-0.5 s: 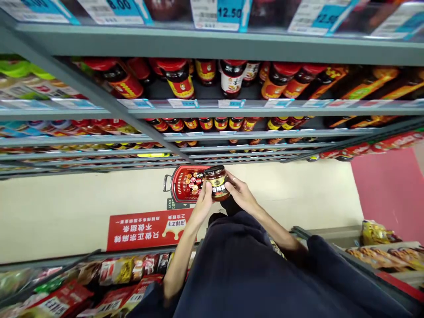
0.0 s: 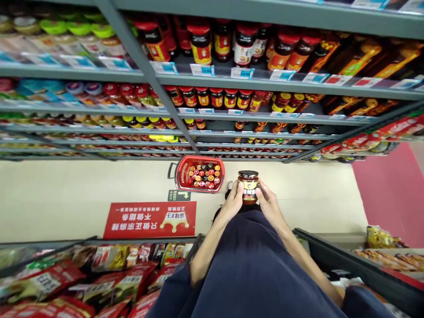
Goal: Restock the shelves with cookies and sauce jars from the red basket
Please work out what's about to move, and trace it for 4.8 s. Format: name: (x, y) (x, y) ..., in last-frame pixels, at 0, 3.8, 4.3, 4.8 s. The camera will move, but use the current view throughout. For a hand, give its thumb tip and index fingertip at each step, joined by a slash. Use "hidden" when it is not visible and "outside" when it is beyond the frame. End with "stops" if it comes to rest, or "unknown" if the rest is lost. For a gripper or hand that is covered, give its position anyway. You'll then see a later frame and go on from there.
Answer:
black-lidded chili sauce jar with yellow and black label: (248, 187) (224, 169) (252, 180) (299, 170)
left hand: (242, 182)/(246, 177) (220, 166)/(223, 162) unknown
right hand: (256, 188)/(255, 176) (226, 173)/(228, 162) (252, 182)/(256, 172) (303, 173)/(305, 163)

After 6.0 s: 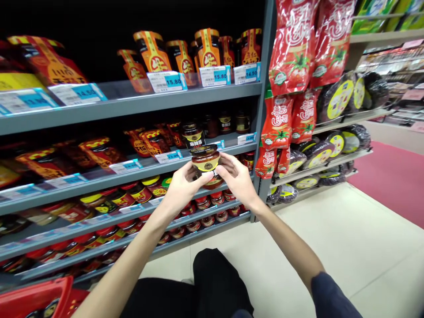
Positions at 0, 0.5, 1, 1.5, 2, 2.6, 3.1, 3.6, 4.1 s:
black-lidded chili sauce jar with yellow and black label: (207, 165) (229, 133) (233, 123) (231, 123) (232, 128) (231, 128) (235, 127) (246, 124) (247, 125)
left hand: (215, 174)/(210, 162) (240, 143)/(224, 128) (233, 135)/(223, 118) (232, 130)/(225, 121) (238, 132)/(229, 129) (233, 130)/(228, 126) (235, 130)/(230, 126) (251, 128)/(244, 120) (245, 128)/(241, 130)
right hand: (216, 168)/(216, 153) (230, 135)/(238, 110) (229, 131)/(239, 105) (227, 124)/(235, 103) (247, 138)/(241, 124) (236, 142)/(236, 129) (239, 144)/(239, 130) (246, 170)/(241, 159) (248, 171)/(243, 163)

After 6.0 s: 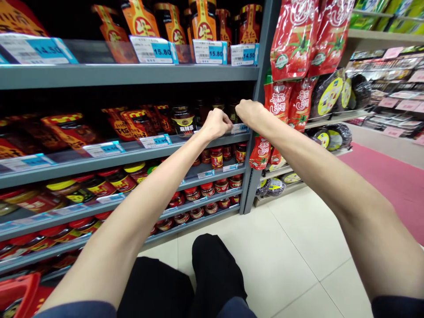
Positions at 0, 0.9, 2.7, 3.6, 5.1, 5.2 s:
black-lidded chili sauce jar with yellow and black label: hidden hidden outside (134, 154) (228, 115) (228, 114)
left hand: (230, 128)/(231, 127) (189, 179)/(193, 177) outside (24, 189)/(66, 153) (232, 122)/(220, 108) (232, 121)/(220, 108)
right hand: (236, 111)/(239, 115) (226, 192)/(225, 195) (139, 269)/(151, 265) (105, 181)/(126, 151) (235, 127)/(231, 117) (235, 127)/(230, 116)

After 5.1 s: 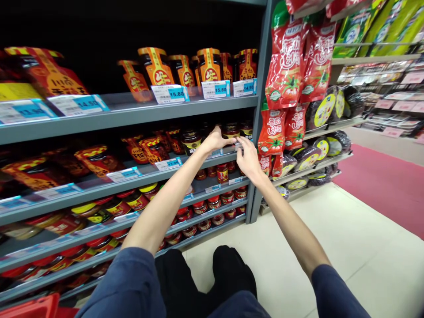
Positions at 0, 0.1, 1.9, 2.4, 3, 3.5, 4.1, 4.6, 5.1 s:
red shopping basket: (30, 309) (30, 309) (30, 309) (30, 309) outside outside outside stops
right hand: (239, 147)/(235, 138) (238, 148)/(234, 137) (215, 300)/(211, 303) (210, 296)/(205, 300) (202, 291)/(202, 295) (200, 292)/(202, 295) (199, 290)/(202, 292) (153, 293)/(157, 290) (61, 294)/(93, 224)

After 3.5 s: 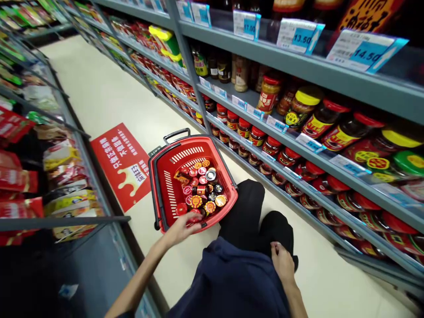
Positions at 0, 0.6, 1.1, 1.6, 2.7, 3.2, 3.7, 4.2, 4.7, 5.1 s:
black-lidded chili sauce jar with yellow and black label: (211, 176) (212, 176) (218, 170) hidden hidden hidden hidden hidden hidden hidden
red shopping basket: (192, 184) (193, 194) stops
left hand: (199, 223)/(200, 217) (215, 184)/(209, 172) (212, 173)/(212, 151) unknown
right hand: (274, 246)/(271, 245) (276, 246)/(272, 244) (281, 233)/(274, 225) unknown

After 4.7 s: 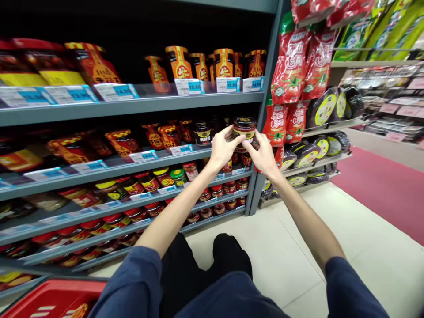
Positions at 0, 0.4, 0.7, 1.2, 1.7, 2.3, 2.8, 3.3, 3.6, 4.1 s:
black-lidded chili sauce jar with yellow and black label: (244, 133) (243, 123) (239, 121) stops
left hand: (247, 134)/(241, 126) (247, 123)/(240, 117) (244, 121)/(237, 116) (240, 125)/(235, 120) (238, 133)/(232, 131) (238, 132)/(232, 127) (236, 130)/(229, 124) (233, 127)/(229, 122) (241, 136)/(245, 134) (240, 134)/(239, 134)
right hand: (241, 140)/(249, 123) (242, 126)/(249, 113) (237, 123)/(244, 112) (238, 128)/(242, 118) (241, 135)/(242, 124) (242, 138)/(239, 129) (245, 144)/(242, 135) (247, 145)/(244, 137) (249, 138)/(247, 131) (247, 131)/(248, 127)

